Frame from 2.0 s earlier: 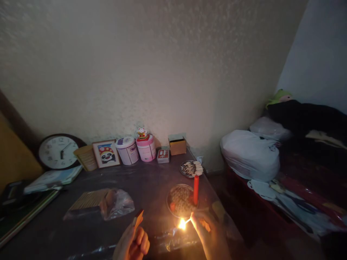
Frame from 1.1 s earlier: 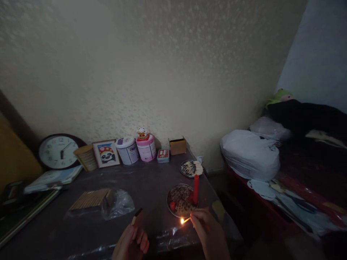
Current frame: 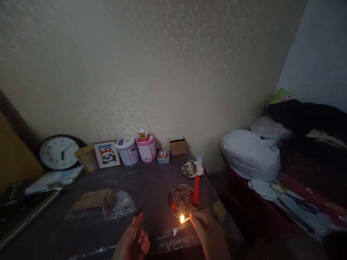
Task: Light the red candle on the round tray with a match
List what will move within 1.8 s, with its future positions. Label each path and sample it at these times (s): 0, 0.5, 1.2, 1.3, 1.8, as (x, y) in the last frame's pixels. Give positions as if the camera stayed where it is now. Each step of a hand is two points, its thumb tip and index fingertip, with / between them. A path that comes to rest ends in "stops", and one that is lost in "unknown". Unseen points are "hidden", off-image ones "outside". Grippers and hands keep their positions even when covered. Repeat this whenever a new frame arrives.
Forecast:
wooden match: (187, 220) (181, 206) (178, 201) stops
left hand: (136, 225)/(141, 216) (134, 222)/(140, 216) (130, 221)/(139, 216) (130, 221)/(137, 224) (129, 221)/(128, 239)
right hand: (193, 217)/(189, 218) (187, 209)/(185, 211) (184, 202)/(181, 204) stops

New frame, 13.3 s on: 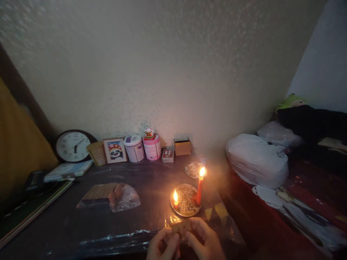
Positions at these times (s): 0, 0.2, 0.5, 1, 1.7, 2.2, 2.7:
right hand: (185, 233)/(184, 229) (185, 227)/(188, 227) (185, 228)/(187, 232) (185, 226)/(186, 233) (194, 217)/(196, 224) (188, 224)/(190, 225) (193, 226)/(191, 221)

